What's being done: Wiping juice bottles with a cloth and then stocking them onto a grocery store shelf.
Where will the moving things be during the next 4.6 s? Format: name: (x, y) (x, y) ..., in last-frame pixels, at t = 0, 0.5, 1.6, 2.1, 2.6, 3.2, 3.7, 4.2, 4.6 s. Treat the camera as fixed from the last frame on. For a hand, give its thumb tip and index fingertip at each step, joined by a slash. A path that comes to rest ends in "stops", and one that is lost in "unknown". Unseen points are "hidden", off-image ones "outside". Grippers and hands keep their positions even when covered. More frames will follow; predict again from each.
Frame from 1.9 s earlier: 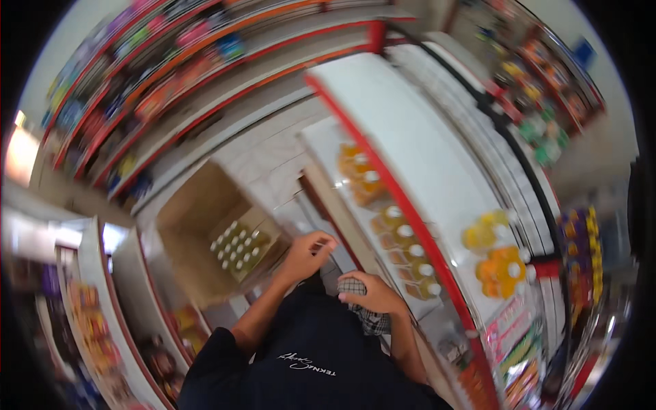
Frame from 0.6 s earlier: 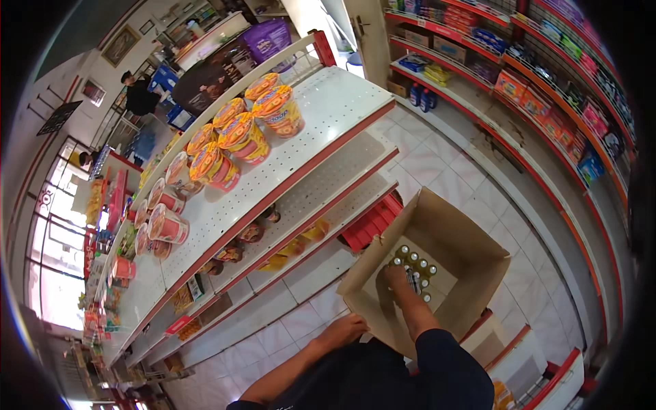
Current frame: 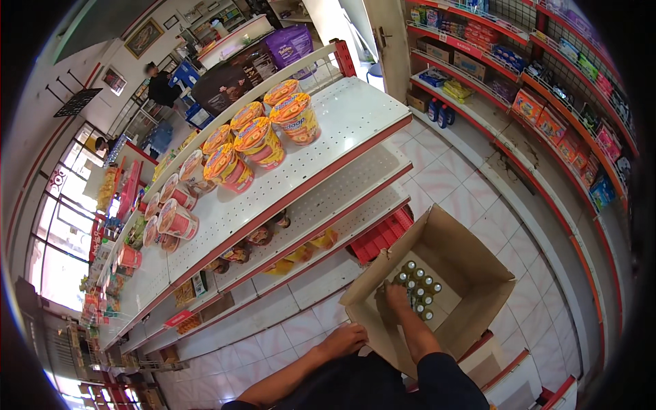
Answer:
checkered cloth: (403, 294) (403, 321) (398, 328) (391, 309) (399, 300) (395, 298) (380, 297) (379, 299) (375, 310)
yellow juice bottle: hidden (392, 310) (382, 315) (375, 312) (376, 302) (377, 301) (370, 292) (370, 288) (375, 285)
left hand: (365, 346)/(366, 341) (391, 321)/(395, 295) (392, 327)/(387, 309) (379, 310)/(381, 294) (376, 292)/(379, 287) (372, 281)/(374, 289) (357, 273)/(372, 275) (368, 279)/(377, 274) (367, 275)/(376, 272)
right hand: (387, 291)/(387, 285) (394, 314)/(399, 301) (396, 299)/(397, 296) (389, 300)/(394, 288) (391, 296)/(402, 282) (391, 300)/(403, 284) (373, 306)/(380, 287) (375, 309)/(384, 288) (372, 319)/(381, 299)

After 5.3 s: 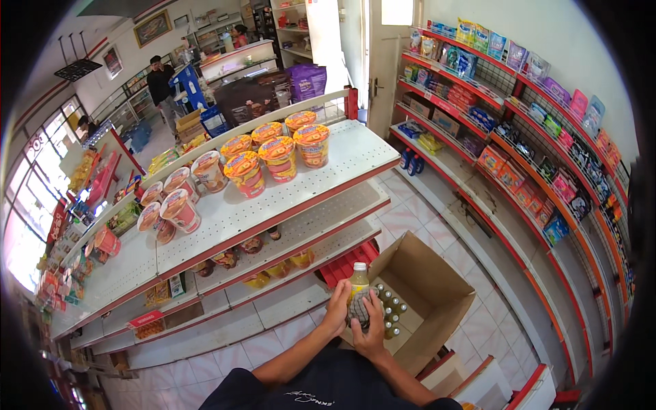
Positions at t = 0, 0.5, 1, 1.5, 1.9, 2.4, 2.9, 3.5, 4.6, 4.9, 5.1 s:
checkered cloth: (360, 309) (373, 305) (386, 308) (389, 312) (367, 324) (373, 310) (382, 305) (393, 306) (394, 337) (388, 371) (383, 399)
yellow juice bottle: (359, 291) (369, 297) (378, 308) (379, 313) (363, 302) (365, 304) (373, 308) (378, 306) (401, 312) (410, 343) (422, 376)
left hand: (349, 284)/(355, 283) (359, 293)/(366, 289) (367, 300)/(375, 294) (370, 306)/(375, 298) (359, 297)/(364, 293) (361, 296)/(365, 289) (367, 302)/(376, 300) (373, 301)/(383, 295) (392, 302)/(405, 309) (405, 331)/(414, 337) (415, 377)/(432, 363)
right hand: (358, 318)/(367, 298) (370, 314)/(378, 296) (383, 313)/(390, 293) (386, 319)/(394, 299) (366, 329)/(377, 309) (367, 318)/(381, 298) (380, 314)/(393, 293) (390, 312)/(406, 291) (383, 335)/(419, 324) (391, 370)/(425, 359) (400, 402)/(430, 395)

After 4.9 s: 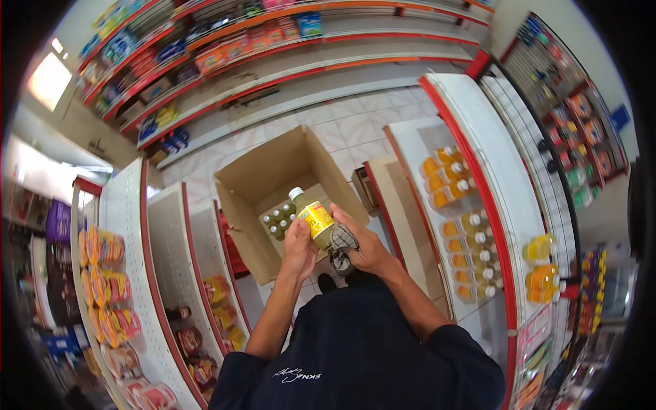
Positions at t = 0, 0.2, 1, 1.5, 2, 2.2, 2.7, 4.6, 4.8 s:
checkered cloth: (341, 247) (377, 258) (518, 289) (522, 280) (516, 274) (516, 273) (421, 259) (361, 246) (365, 225)
yellow juice bottle: (315, 217) (360, 214) (530, 240) (530, 231) stops
left hand: (300, 219)/(315, 208) (358, 221)/(352, 198) (518, 252)/(534, 229) (519, 239)/(533, 228) (518, 244)/(531, 232) (521, 235)/(536, 221) (404, 220)/(403, 215) (326, 213)/(324, 212) (322, 201)/(327, 204)
right hand: (344, 242)/(340, 206) (386, 241)/(390, 207) (512, 284)/(530, 267) (517, 273)/(528, 264) (511, 266)/(520, 258) (510, 268)/(522, 258) (409, 258)/(421, 236) (352, 227)/(358, 228) (364, 201)/(367, 200)

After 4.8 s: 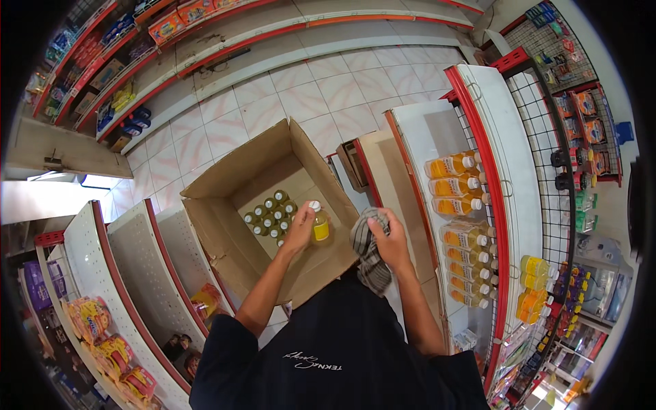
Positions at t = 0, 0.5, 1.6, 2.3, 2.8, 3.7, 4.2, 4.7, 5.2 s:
checkered cloth: (370, 249) (370, 249) (487, 329) (497, 337) (497, 336) (496, 330) (493, 334) (477, 353) (484, 341)
yellow juice bottle: (320, 224) (353, 257) (471, 327) (497, 323) (505, 321) (500, 317) (496, 325) (484, 325) (491, 330)
left hand: (315, 209)/(320, 208) (351, 226)/(353, 228) (472, 328)/(480, 310) (495, 311)/(496, 305) (506, 320)/(504, 312) (498, 315)/(498, 311) (497, 315)/(495, 317) (489, 321)/(488, 322) (497, 321)/(496, 323)
right hand: (370, 221)/(371, 216) (369, 243)/(379, 213) (491, 328)/(499, 325) (488, 335)/(508, 337) (490, 332)/(507, 337) (488, 331)/(504, 331) (487, 334)/(502, 336) (483, 348)/(492, 349) (484, 341)/(497, 341)

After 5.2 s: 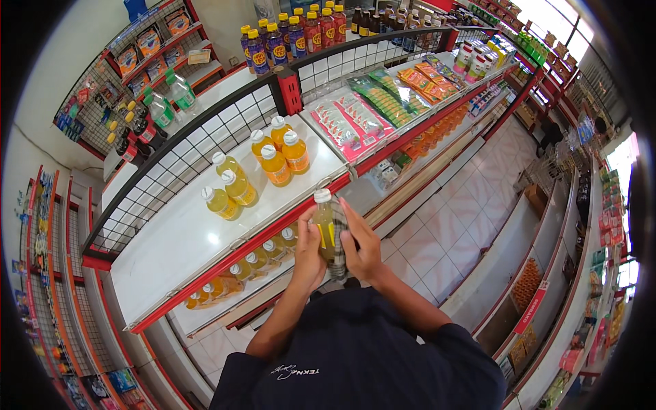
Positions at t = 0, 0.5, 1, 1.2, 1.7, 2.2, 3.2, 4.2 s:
checkered cloth: (339, 238) (329, 247) (326, 253) (316, 247) (313, 246) (329, 240) (336, 245) (357, 223)
yellow juice bottle: (325, 224) (317, 226) (313, 222) (308, 221) (307, 221) (320, 220) (302, 224) (320, 225)
left hand: (310, 222)/(320, 207) (312, 226)/(313, 211) (295, 223)/(307, 210) (297, 222)/(308, 210) (295, 224)/(303, 210) (318, 227)/(321, 212) (306, 231)/(292, 209) (317, 231)/(302, 208)
right hand: (340, 235)/(337, 210) (328, 247)/(328, 216) (326, 248)/(323, 217) (318, 242)/(315, 211) (317, 241)/(313, 209) (332, 234)/(332, 200) (330, 242)/(345, 209) (358, 232)/(355, 208)

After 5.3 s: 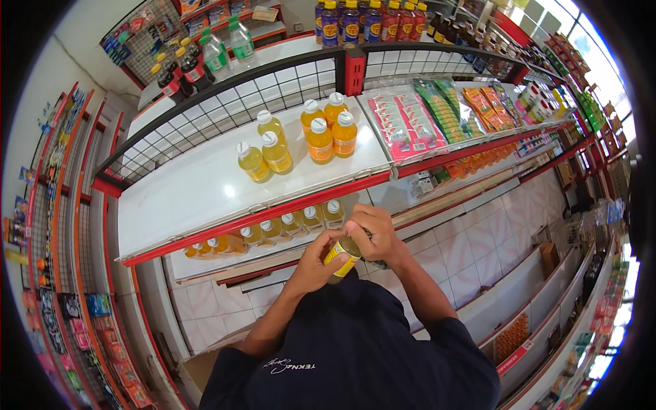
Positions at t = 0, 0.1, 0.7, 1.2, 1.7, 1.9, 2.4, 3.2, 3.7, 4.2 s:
checkered cloth: (371, 246) (366, 250) (324, 265) (257, 193) (271, 140) (290, 142) (300, 155) (343, 287) (312, 318) (270, 335)
yellow juice bottle: (342, 255) (340, 252) (287, 239) (212, 197) (218, 136) (240, 138) (257, 143) (252, 138) stops
left hand: (346, 256)/(348, 236) (347, 253)/(344, 233) (287, 244)/(266, 225) (238, 207)/(206, 176) (232, 159)/(222, 117) (246, 158)/(247, 118) (256, 161)/(264, 131) (275, 270)/(276, 259) (279, 331)/(279, 324) (310, 365)/(300, 365)
right hand: (350, 225)/(349, 229) (349, 217)/(344, 220) (318, 241)/(307, 221) (215, 196)/(213, 171) (209, 135)/(215, 122) (233, 132)/(239, 121) (251, 140)/(260, 128) (310, 308)/(296, 296) (297, 329)/(293, 329) (258, 358)/(255, 353)

